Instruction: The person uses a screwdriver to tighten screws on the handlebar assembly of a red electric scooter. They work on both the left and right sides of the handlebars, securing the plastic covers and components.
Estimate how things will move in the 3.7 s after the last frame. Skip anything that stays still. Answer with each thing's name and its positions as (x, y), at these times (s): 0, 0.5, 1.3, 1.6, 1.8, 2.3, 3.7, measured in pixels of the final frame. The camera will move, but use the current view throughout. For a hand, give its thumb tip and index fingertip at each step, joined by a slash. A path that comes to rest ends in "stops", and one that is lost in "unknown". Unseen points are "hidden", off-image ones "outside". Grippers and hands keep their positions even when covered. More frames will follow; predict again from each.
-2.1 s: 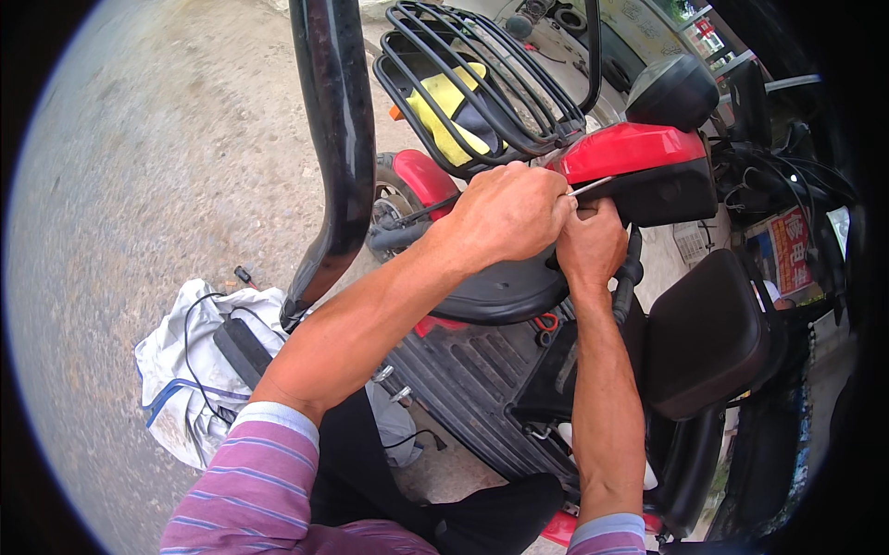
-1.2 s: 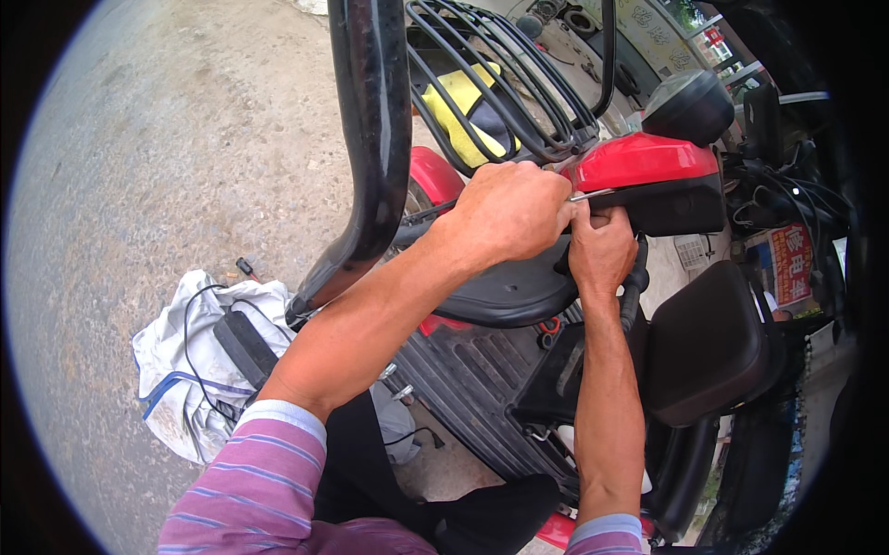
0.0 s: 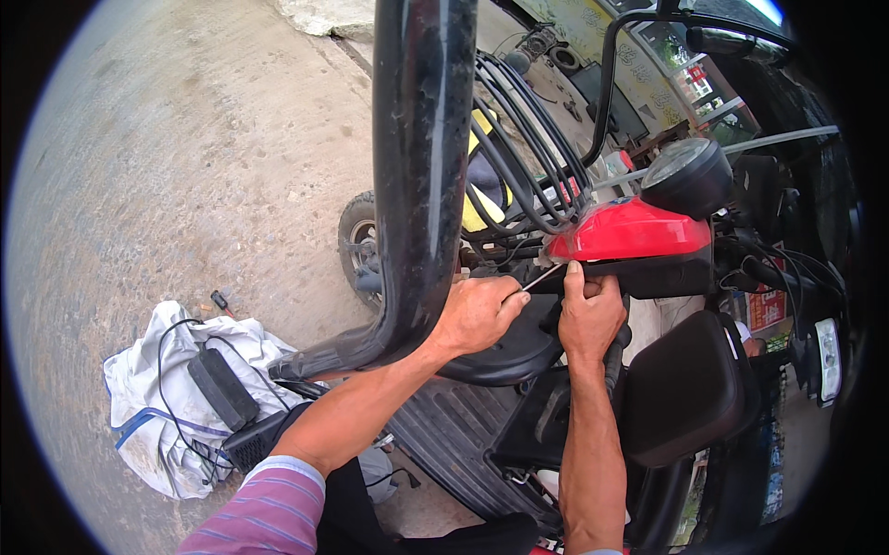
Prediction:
green-handled screwdriver: (517, 293) (492, 310) (377, 350) (382, 365) (382, 372) (380, 374) (456, 433)
left hand: (524, 298)/(513, 299) (498, 310)/(492, 321) (381, 336)/(392, 346) (387, 352)/(395, 360) (388, 358)/(396, 366) (387, 358)/(393, 367) (465, 438)/(465, 428)
right hand: (573, 263)/(583, 272) (568, 261)/(579, 272) (451, 450)/(455, 442) (423, 405)/(418, 395) (419, 397)/(412, 392) (417, 394)/(416, 393) (457, 421)/(442, 415)

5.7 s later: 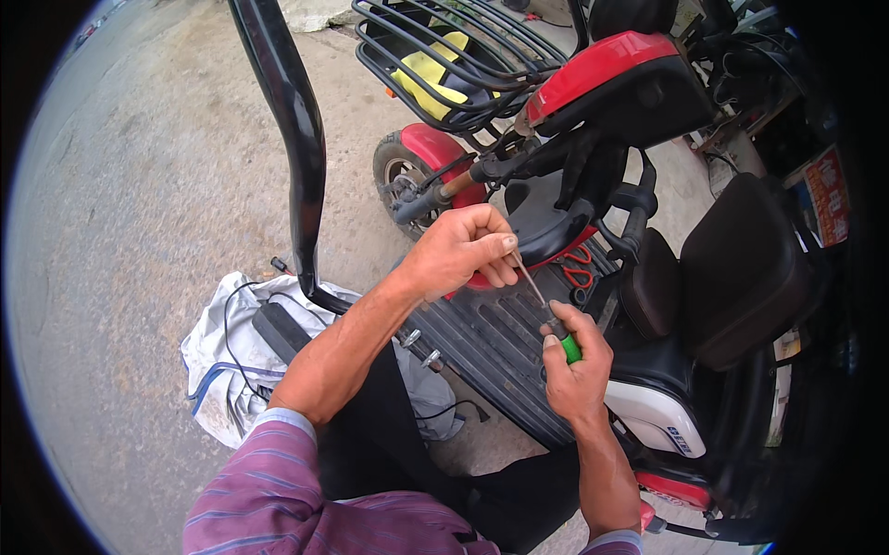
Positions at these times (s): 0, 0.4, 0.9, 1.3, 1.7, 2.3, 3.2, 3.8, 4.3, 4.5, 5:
green-handled screwdriver: (550, 316) (593, 266) (662, 238) (650, 293) (636, 266) (575, 292) (581, 207) (584, 207) (594, 203) (598, 195) (618, 204)
small metal screw: (515, 254) (575, 179) (653, 139) hidden hidden hidden (566, 142) (567, 138) (567, 136) hidden hidden
left hand: (513, 239)/(508, 247) (562, 163)/(564, 179) (572, 200)/(570, 194) (585, 219)/(585, 218) (555, 194)/(560, 192) (566, 100)/(548, 78) (574, 153)/(569, 167) (573, 145)/(574, 161) (568, 143)/(566, 156) (553, 137)/(549, 146) (548, 154)/(541, 131)
right hand: (556, 338)/(558, 306) (582, 290)/(588, 255) (653, 257)/(658, 227) (640, 317)/(645, 286) (632, 290)/(634, 260) (570, 306)/(571, 276) (572, 222)/(576, 200) (583, 245)/(589, 225) (598, 240)/(600, 223) (606, 241)/(609, 223) (627, 239)/(622, 233)

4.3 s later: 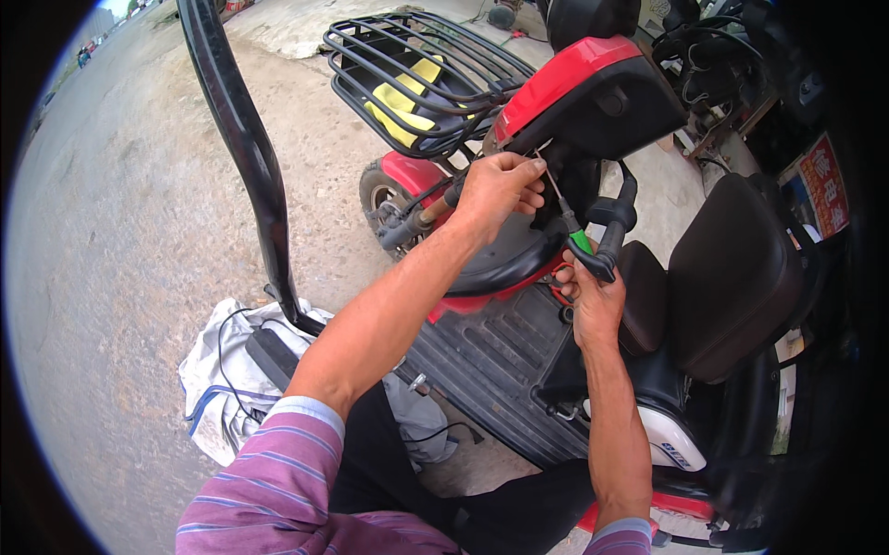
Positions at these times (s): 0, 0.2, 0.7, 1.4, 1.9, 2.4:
green-handled screwdriver: (571, 221) (575, 212) (596, 219) stops
left hand: (539, 161)/(538, 175) (523, 157)/(520, 166) (518, 175)/(510, 152) (527, 183)/(511, 151) stops
right hand: (576, 258)/(579, 240) (585, 258)/(588, 240) (607, 254)/(602, 249) (609, 253)/(614, 236) stops

